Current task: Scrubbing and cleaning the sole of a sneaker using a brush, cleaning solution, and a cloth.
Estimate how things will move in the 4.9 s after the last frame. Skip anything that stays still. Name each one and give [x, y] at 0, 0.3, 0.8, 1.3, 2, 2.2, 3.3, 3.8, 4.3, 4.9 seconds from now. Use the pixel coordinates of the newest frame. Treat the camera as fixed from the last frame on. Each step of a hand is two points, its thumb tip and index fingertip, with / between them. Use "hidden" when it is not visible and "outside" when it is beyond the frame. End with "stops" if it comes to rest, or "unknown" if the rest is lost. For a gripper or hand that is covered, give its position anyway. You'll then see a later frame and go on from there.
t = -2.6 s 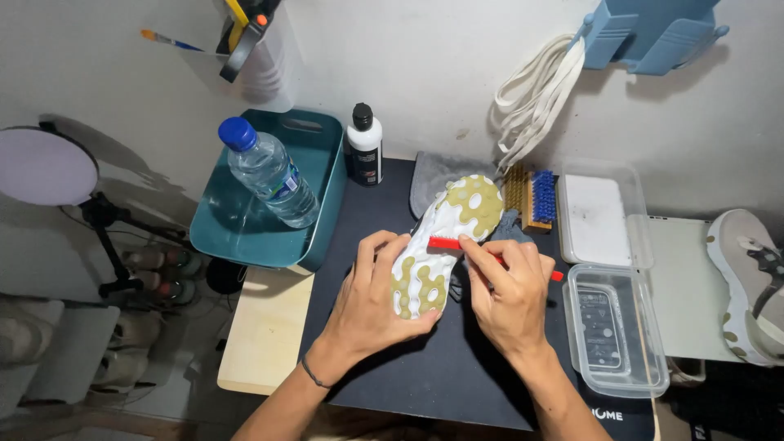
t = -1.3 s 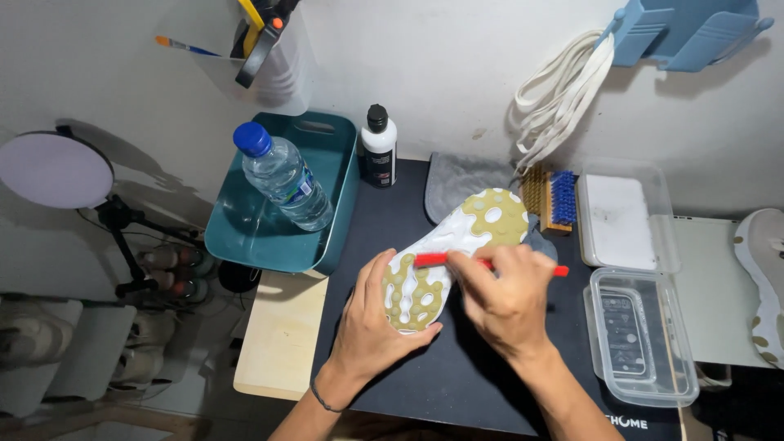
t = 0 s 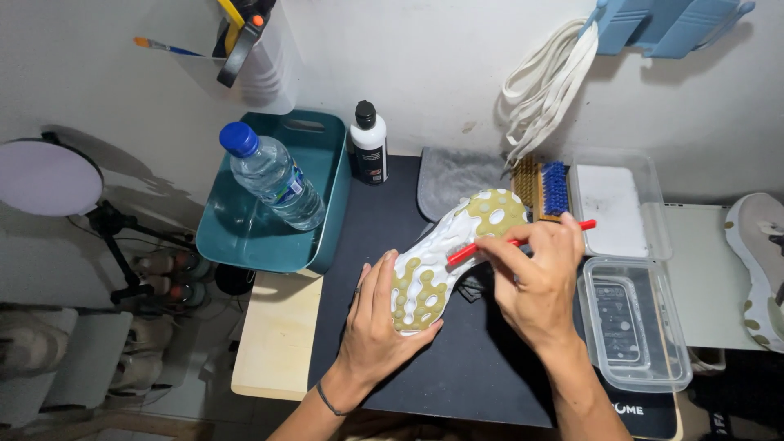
thin red brush: [521, 240] [502, 245] [497, 258] [486, 283] [517, 269] [502, 276] [511, 270] [510, 257] [509, 264] [526, 247]
right hand: [492, 245]/[480, 242] [474, 253]/[464, 250] [469, 261]/[456, 253] [452, 267]/[453, 258] [491, 249]/[487, 241] [468, 264]/[470, 256] [481, 259]/[479, 252] [486, 264]/[464, 252] [489, 282]/[464, 260] [509, 266]/[480, 243]

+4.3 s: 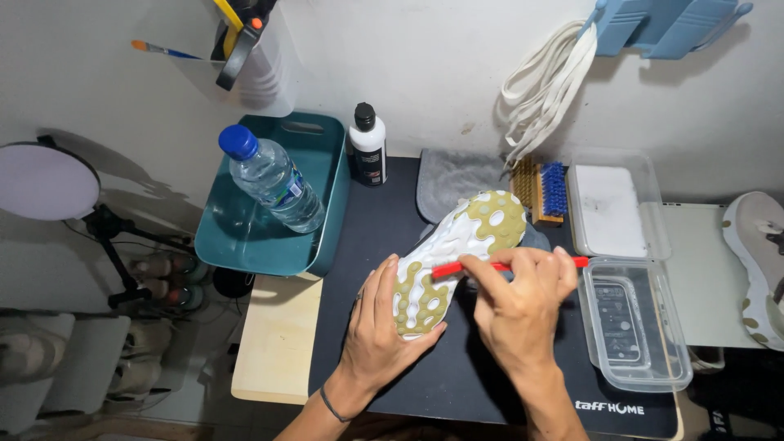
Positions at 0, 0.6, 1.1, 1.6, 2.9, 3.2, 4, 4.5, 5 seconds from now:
sneaker with white and olive sole: [452, 255] [453, 255] [454, 256] [454, 254] [454, 255] [452, 256] [456, 258] [463, 258] [472, 263]
thin red brush: [510, 265] [527, 248] [504, 257] [491, 269] [490, 286] [478, 295] [530, 287] [675, 346] [645, 334]
left hand: [444, 315]/[394, 266] [444, 316]/[392, 264] [446, 317]/[396, 265] [446, 316]/[395, 265] [447, 314]/[397, 266] [442, 313]/[394, 266] [447, 317]/[397, 265] [460, 318]/[406, 260] [467, 320]/[422, 267]
right hand: [489, 282]/[464, 261] [510, 266]/[481, 244] [488, 275]/[461, 258] [456, 268]/[451, 255] [457, 267]/[457, 258] [452, 275]/[452, 262] [513, 268]/[507, 252] [667, 345]/[665, 332] [639, 329]/[635, 325]

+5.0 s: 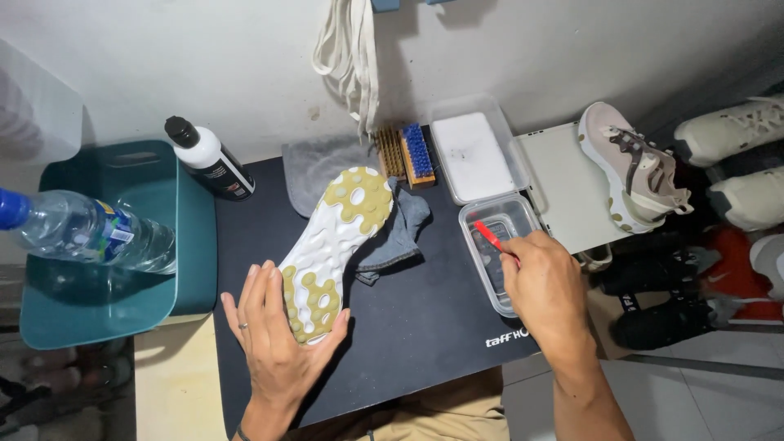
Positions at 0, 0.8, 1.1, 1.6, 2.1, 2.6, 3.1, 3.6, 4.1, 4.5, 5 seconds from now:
sneaker with white and olive sole: [331, 252] [311, 254] [310, 253] [315, 252] [315, 251] [318, 252] [321, 252] [316, 249] [315, 250] [314, 252] [322, 249]
thin red brush: [516, 261] [376, 249] [379, 240] [394, 230] [398, 230] [407, 227] [402, 225] [380, 251] [383, 257] [426, 248] [516, 259]
left hand: [346, 308]/[274, 274] [327, 313]/[241, 280] [326, 312]/[242, 277] [330, 311]/[244, 278] [331, 310]/[247, 277] [331, 308]/[248, 279] [333, 307]/[249, 282] [331, 310]/[240, 276] [332, 315]/[240, 274] [331, 311]/[240, 278] [340, 308]/[254, 273]
right hand: [510, 258]/[507, 256] [360, 254]/[338, 251] [350, 242]/[338, 235] [364, 232]/[350, 232] [362, 231]/[355, 229] [370, 234]/[365, 233] [362, 238]/[355, 236] [341, 263]/[338, 255] [348, 262]/[345, 259] [396, 244]/[393, 230] [511, 256]/[504, 247]

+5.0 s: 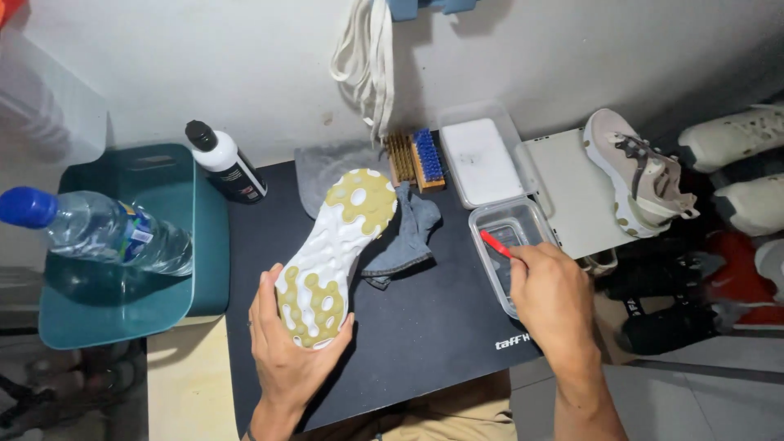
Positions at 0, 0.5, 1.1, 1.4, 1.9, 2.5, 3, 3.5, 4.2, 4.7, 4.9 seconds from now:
thin red brush: [524, 266] [526, 265] [395, 281] [377, 281] [388, 283] [392, 291] [419, 254] [413, 253] [409, 269] stops
left hand: [348, 312]/[266, 277] [352, 314]/[270, 279] [342, 320]/[254, 275] [336, 321]/[249, 276] [342, 317]/[258, 279] [346, 312]/[268, 286] [347, 312]/[273, 289] [346, 312]/[274, 286] [345, 311]/[266, 287] [346, 313]/[262, 281] [346, 317]/[259, 281]
right hand: [519, 263]/[512, 254] [523, 259]/[516, 253] [371, 283]/[362, 271] [350, 282]/[340, 272] [358, 279]/[351, 267] [364, 285]/[354, 274] [390, 260]/[372, 250] [381, 260]/[365, 255] [383, 260]/[376, 252] [382, 263]/[375, 255] [374, 266]/[372, 260]

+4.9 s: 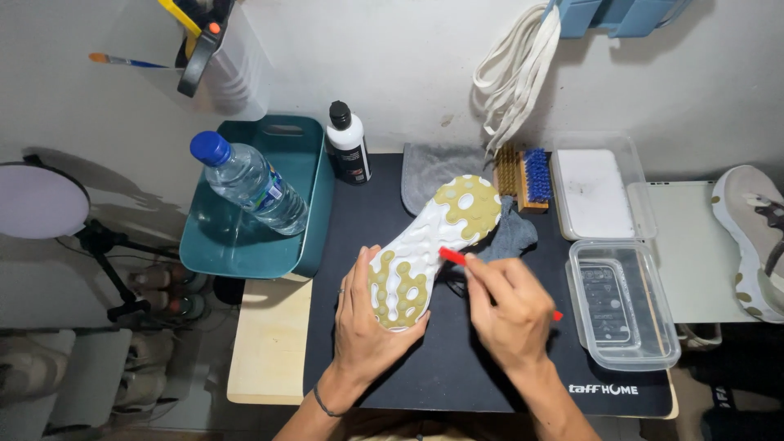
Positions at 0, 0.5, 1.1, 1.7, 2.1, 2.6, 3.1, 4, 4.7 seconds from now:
thin red brush: [501, 283] [493, 283] [499, 278] [475, 291] [504, 268] [490, 267] stops
left hand: [425, 308]/[363, 253] [425, 311]/[361, 250] [423, 313]/[359, 248] [423, 301]/[364, 253] [426, 306]/[368, 255] [426, 302]/[368, 257] [426, 304]/[367, 253] [433, 269]/[430, 265] [427, 262]/[426, 265]
right hand: [469, 267]/[469, 261] [462, 270]/[460, 261] [472, 257]/[468, 250] [445, 287]/[437, 268] [475, 251]/[470, 239] [460, 253]/[455, 247] [456, 259]/[457, 245] [465, 250]/[463, 242] [465, 251]/[462, 244]

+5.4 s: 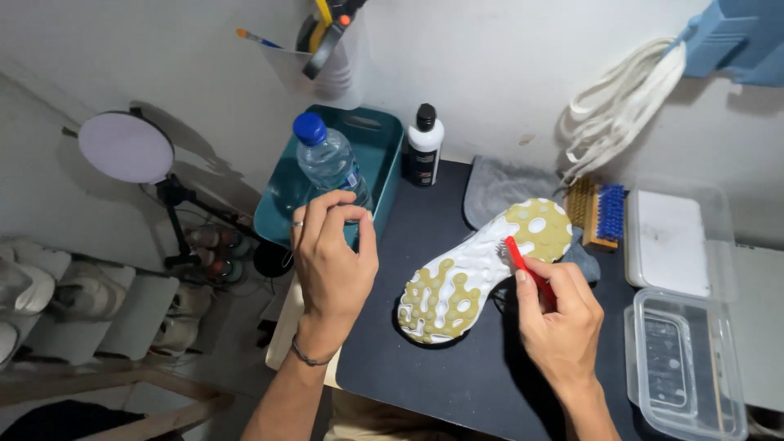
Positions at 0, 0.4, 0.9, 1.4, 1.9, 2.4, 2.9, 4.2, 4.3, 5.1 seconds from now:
thin red brush: [541, 285] [545, 282] [549, 282] [549, 288] [592, 287] [600, 263] [613, 263] [587, 285] [573, 286] [594, 287]
left hand: [363, 216]/[362, 216] [349, 221]/[347, 222] [373, 227]/[373, 215] [499, 345]/[451, 243] [484, 328]/[439, 249] [475, 324]/[438, 249] [479, 324]/[440, 251] [480, 321]/[441, 252] [479, 323]/[439, 250] [476, 324]/[435, 248]
right hand: [525, 274]/[526, 264] [528, 272]/[529, 262] [538, 275]/[530, 259] [547, 279]/[542, 273] [562, 277]/[560, 271] [559, 264]/[550, 259] [574, 266]/[562, 256] [554, 280]/[538, 273] [545, 287]/[529, 275] [553, 269]/[552, 268]

